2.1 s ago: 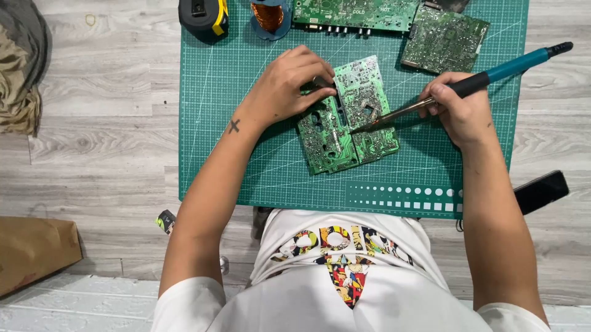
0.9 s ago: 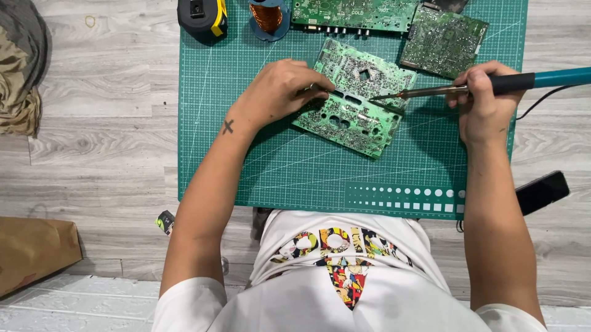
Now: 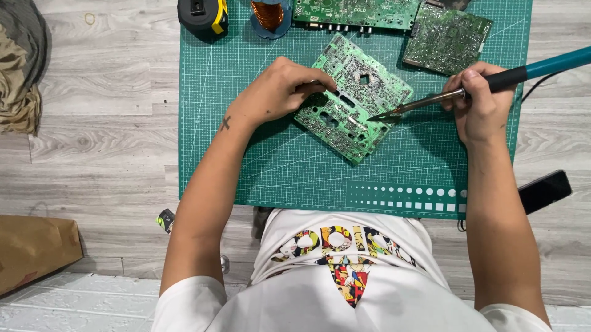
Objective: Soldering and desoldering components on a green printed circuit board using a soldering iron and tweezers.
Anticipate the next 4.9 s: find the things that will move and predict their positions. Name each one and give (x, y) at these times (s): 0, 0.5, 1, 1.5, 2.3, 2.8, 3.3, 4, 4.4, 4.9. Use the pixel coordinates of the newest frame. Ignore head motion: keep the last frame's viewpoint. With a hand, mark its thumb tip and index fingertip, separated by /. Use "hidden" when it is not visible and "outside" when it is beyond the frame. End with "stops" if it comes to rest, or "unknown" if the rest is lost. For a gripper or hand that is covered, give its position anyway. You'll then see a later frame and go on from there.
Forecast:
light green slotted circuit board: (354, 98) (347, 108) (348, 109) (347, 108) (348, 108) (349, 108) (347, 108) (352, 109) (342, 125) (338, 127)
teal-handled soldering iron: (482, 87) (489, 82) (489, 82) (486, 83) (485, 85) (484, 84) (483, 85) (479, 87) (468, 93) (444, 105)
dark metal tweezers: (314, 84) (312, 98) (306, 79) (309, 88) (313, 90) (311, 86) (321, 75) (331, 72) (337, 82) (336, 83)
left hand: (322, 89)/(336, 87) (326, 113)/(328, 106) (322, 94)/(330, 87) (321, 99)/(327, 94) (325, 102)/(330, 99) (330, 101)/(325, 97) (332, 92)/(319, 87) (344, 83)/(332, 80) (347, 98)/(341, 92) (344, 95)/(345, 86)
right hand: (464, 72)/(457, 89) (468, 70)/(461, 83) (467, 69)/(461, 83) (463, 71)/(456, 83) (462, 75)/(456, 91) (463, 71)/(456, 86) (468, 70)/(462, 85) (465, 75)/(455, 89) (450, 82)/(433, 94) (413, 108)/(403, 108)

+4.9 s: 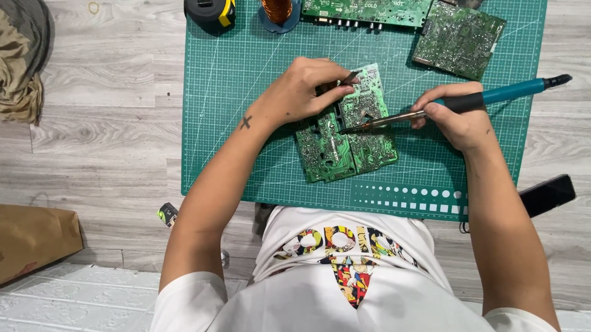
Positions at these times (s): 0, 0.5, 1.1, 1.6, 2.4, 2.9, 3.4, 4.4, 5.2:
light green slotted circuit board: (346, 124) (346, 124) (346, 123) (345, 123) (341, 115) (345, 106) stops
teal-handled soldering iron: (455, 105) (456, 104) (454, 104) (452, 105) (465, 94) (467, 93) (470, 92) (465, 92) (470, 91)
dark metal tweezers: (345, 79) (340, 77) (340, 77) (339, 76) (326, 76) (323, 75) (324, 75) (324, 73) (324, 70)
left hand: (353, 91)/(355, 83) (349, 90)/(360, 74) (346, 89)/(359, 75) (345, 88)/(359, 74) (334, 90)/(327, 88) (333, 93)/(328, 84) (334, 91)/(329, 85) (333, 88)/(328, 84) (330, 86)/(328, 80)
right hand: (423, 107)/(413, 106) (422, 104)/(413, 107) (420, 104)/(411, 106) (417, 106)/(409, 108) (448, 82)/(434, 90) (447, 82)/(435, 89) (459, 76)/(445, 95) (450, 75)/(436, 90) (457, 74)/(443, 94)

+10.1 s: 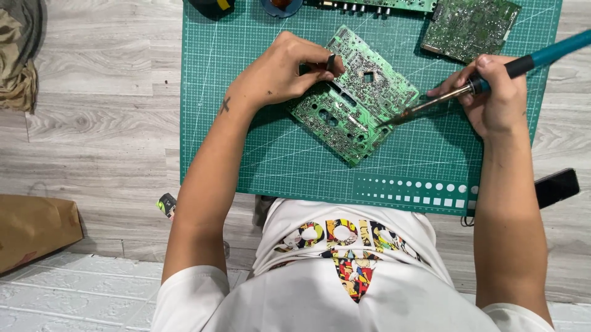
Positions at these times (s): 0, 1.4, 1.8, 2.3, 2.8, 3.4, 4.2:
right hand: (475, 61)/(461, 87) (480, 52)/(463, 80) (478, 53)/(469, 73) (475, 55)/(459, 86) stops

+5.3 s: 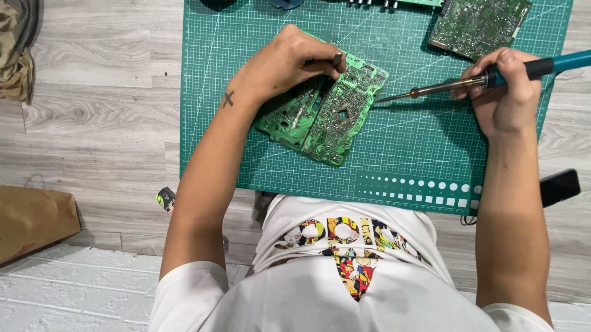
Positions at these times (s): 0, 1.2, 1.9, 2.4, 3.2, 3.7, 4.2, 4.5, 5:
light green slotted circuit board: (323, 106) (365, 80) (356, 109) stops
teal-handled soldering iron: (499, 77) (510, 72) (486, 106) (483, 111) (485, 112) (490, 110) (491, 110) (490, 113) (494, 109)
dark metal tweezers: (337, 60) (328, 70) (330, 88) (327, 87) (328, 84) stops
left hand: (340, 73)/(339, 71) (338, 91)/(338, 85) (332, 113)/(332, 107) (330, 108)/(339, 103) (332, 108)/(337, 102) (333, 105)/(334, 102) (335, 105)/(336, 101) (334, 107)/(337, 101) (334, 106)/(330, 105)
right hand: (500, 55)/(479, 70) (515, 46)/(495, 64) (480, 94)/(464, 97) (480, 96)/(463, 105) (485, 97)/(465, 106) (491, 95)/(472, 104) stops

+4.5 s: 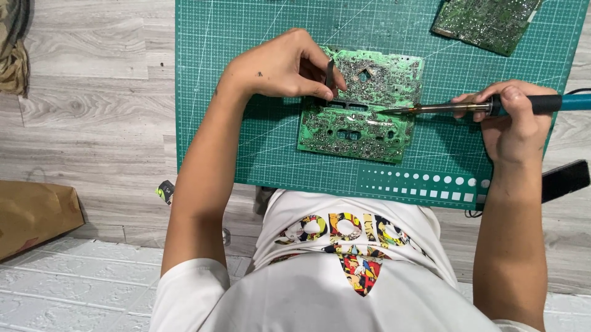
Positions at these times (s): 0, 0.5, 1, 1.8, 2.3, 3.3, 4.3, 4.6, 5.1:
dark metal tweezers: (330, 75) (328, 75) (330, 73) (309, 61) (310, 59) (312, 63) (309, 74) (311, 73) (324, 77)
left hand: (333, 101)/(337, 95) (333, 101)/(329, 99) (334, 101)/(336, 93) (332, 94)/(320, 80) (334, 89)/(320, 78) (337, 92)/(321, 81) (328, 102)/(316, 87) (329, 101)/(324, 89) (342, 103)/(337, 91)

